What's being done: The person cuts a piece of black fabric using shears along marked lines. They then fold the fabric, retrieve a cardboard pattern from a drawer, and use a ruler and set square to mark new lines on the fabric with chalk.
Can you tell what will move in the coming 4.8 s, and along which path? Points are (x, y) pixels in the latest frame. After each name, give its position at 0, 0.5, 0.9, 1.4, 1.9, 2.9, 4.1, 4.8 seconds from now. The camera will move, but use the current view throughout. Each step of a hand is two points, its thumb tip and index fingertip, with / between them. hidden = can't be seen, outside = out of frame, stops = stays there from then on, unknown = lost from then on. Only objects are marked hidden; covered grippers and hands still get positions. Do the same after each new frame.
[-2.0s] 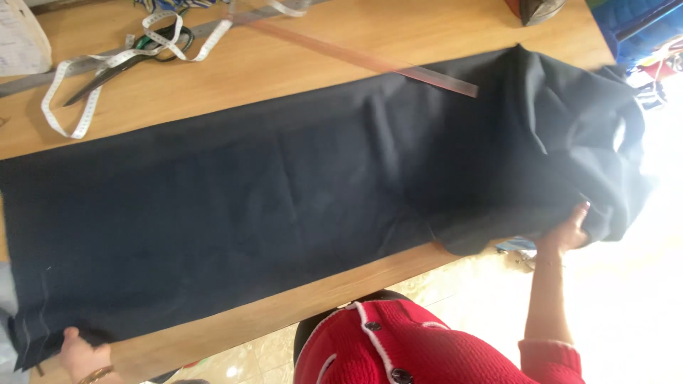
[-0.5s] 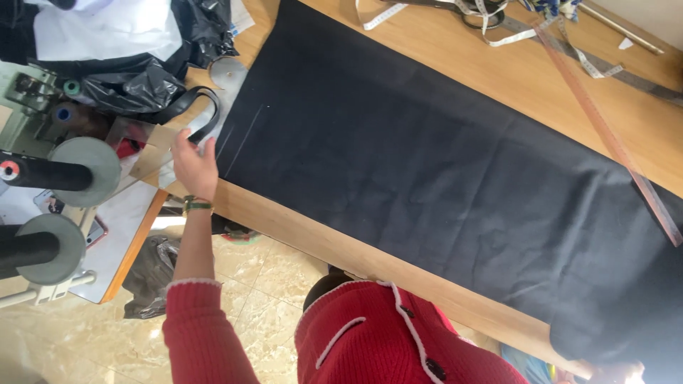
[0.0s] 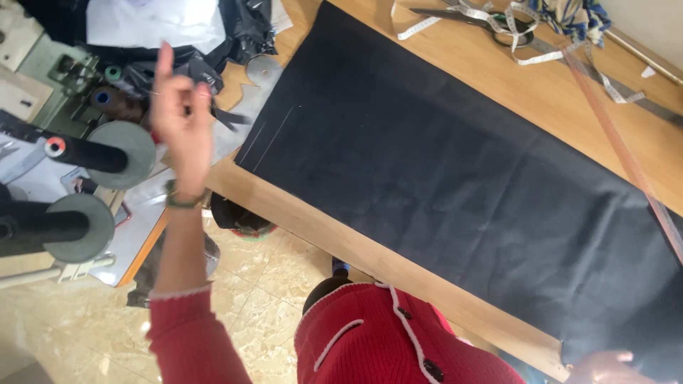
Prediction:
large black fabric piece: (523, 213) (523, 213) (523, 213) (523, 213) (523, 213) (587, 250) (608, 260) (592, 255)
black fabric scrap strip: (221, 112) (209, 242) (218, 207) hidden hidden hidden hidden hidden
grey curved tailor's ruler: (246, 106) (246, 106) (246, 106) (244, 102) (222, 96) hidden hidden hidden
left hand: (202, 87)/(200, 91) (184, 227)/(187, 233) (231, 213)/(224, 230) (258, 121)/(253, 107) (258, 104)/(233, 88) (615, 327)/(633, 301) (680, 368)/outside outside

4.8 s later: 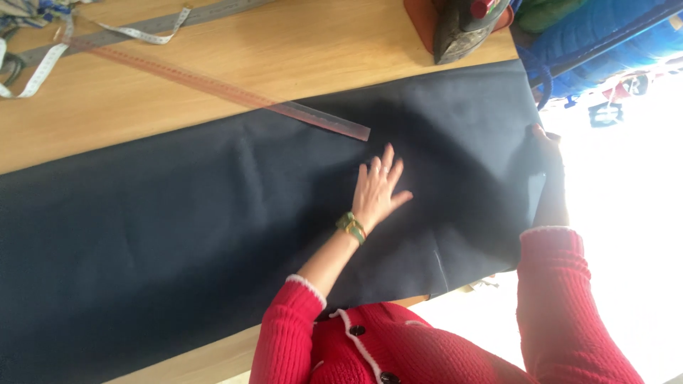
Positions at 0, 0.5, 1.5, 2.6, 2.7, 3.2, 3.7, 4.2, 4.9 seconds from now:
large black fabric piece: (235, 224) (235, 228) (219, 259) (41, 350) (26, 345) (7, 336) (14, 330) (47, 325) (72, 306)
left hand: (412, 195)/(401, 162) (413, 177)/(406, 136) (235, 271)/(208, 253) outside outside outside outside outside outside
right hand: (539, 108)/(565, 105) (575, 93)/(571, 97) (469, 197)/(482, 181) (139, 268)/(133, 240) (116, 271)/(109, 243) (98, 266)/(93, 241) (95, 223)/(89, 203) (70, 198)/(41, 187) (267, 250)/(271, 230)

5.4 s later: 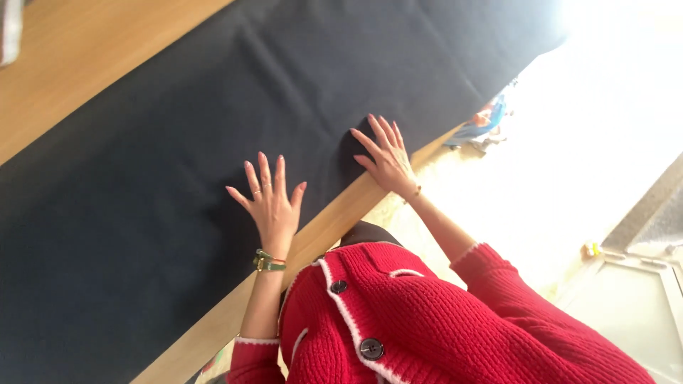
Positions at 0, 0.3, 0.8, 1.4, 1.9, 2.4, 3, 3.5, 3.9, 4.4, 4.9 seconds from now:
large black fabric piece: (240, 133) (290, 129) (297, 125) (311, 120) (267, 138) (260, 156) (343, 141) (371, 126) (377, 132) (369, 129) (339, 124)
left hand: (302, 183)/(279, 158) (305, 180)/(291, 158) (306, 156)/(281, 139) (349, 155)/(337, 133) (359, 167)/(350, 154) (478, 223)/(456, 203) (496, 186)/(487, 183) (489, 189)/(488, 184) (498, 197)/(495, 194) (498, 199)/(499, 200) (472, 199)/(451, 203)
right hand: (361, 153)/(359, 128) (449, 105)/(449, 87) (462, 67)/(459, 47) (515, 111)/(522, 93) (538, 77)/(540, 59) (538, 72)/(534, 53) outside outside outside outside outside

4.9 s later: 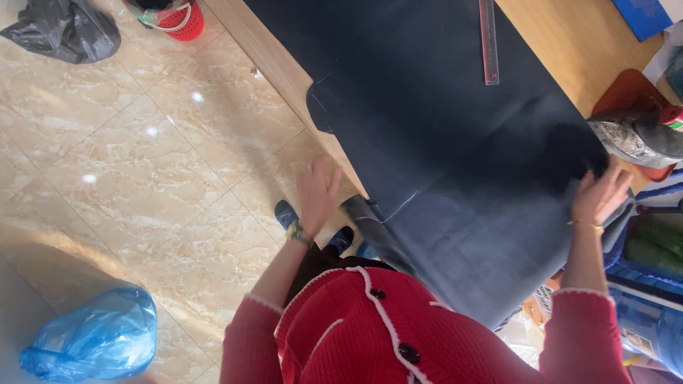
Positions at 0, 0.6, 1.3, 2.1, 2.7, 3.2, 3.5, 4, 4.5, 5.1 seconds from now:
large black fabric piece: (379, 59) (350, 18) (350, 18) (350, 18) (338, 29) (343, 16) (334, 17) (359, 27) outside outside
long translucent red ruler: (487, 16) (487, 16) outside outside hidden hidden hidden hidden hidden hidden
left hand: (340, 166)/(330, 158) (304, 60)/(284, 45) outside outside outside outside outside outside outside outside
right hand: (590, 174)/(612, 155) (480, 118)/(502, 97) (476, 56)/(496, 40) outside (299, 1)/outside (377, 70)/(394, 69) (390, 68)/(408, 60) (391, 60)/(406, 50) (392, 63)/(409, 53) (401, 100)/(417, 101)

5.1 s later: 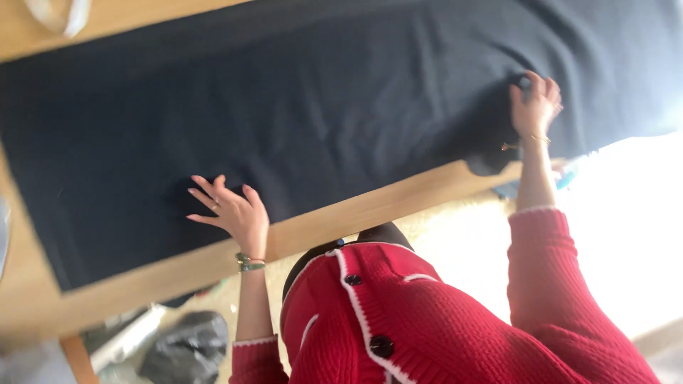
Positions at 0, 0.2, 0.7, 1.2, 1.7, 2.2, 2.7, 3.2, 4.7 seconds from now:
large black fabric piece: (341, 101) (371, 101) (411, 86) (439, 63) (375, 75) (370, 104) (348, 116) (268, 193) (268, 193)
left hand: (245, 190)/(228, 180) (341, 168)/(327, 150) (455, 147)/(448, 116) (480, 132)/(468, 99) (488, 105)/(470, 89) (491, 101)/(466, 91) (493, 105)/(465, 94) stops
right hand: (513, 86)/(526, 72) (526, 81)/(532, 67) (534, 122)/(544, 103) (663, 158)/(643, 162) outside outside outside outside (599, 36)/(607, 7)

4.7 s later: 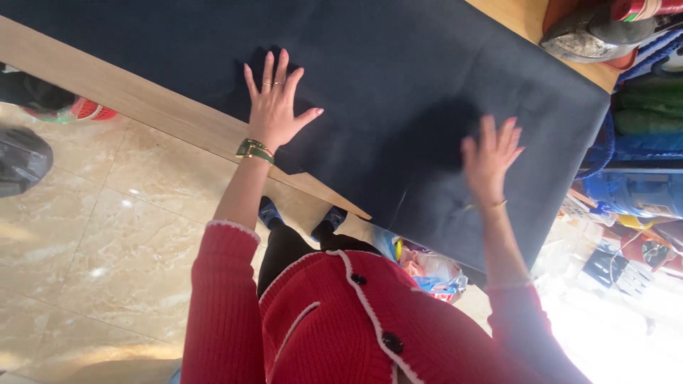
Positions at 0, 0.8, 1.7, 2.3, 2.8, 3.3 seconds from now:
wooden drawer: hidden (75, 112) outside (10, 73) outside outside
left hand: (321, 110)/(302, 71) (147, 220)/(136, 205) outside outside outside outside
right hand: (471, 140)/(491, 117) (288, 137)/(292, 103) outside outside outside outside

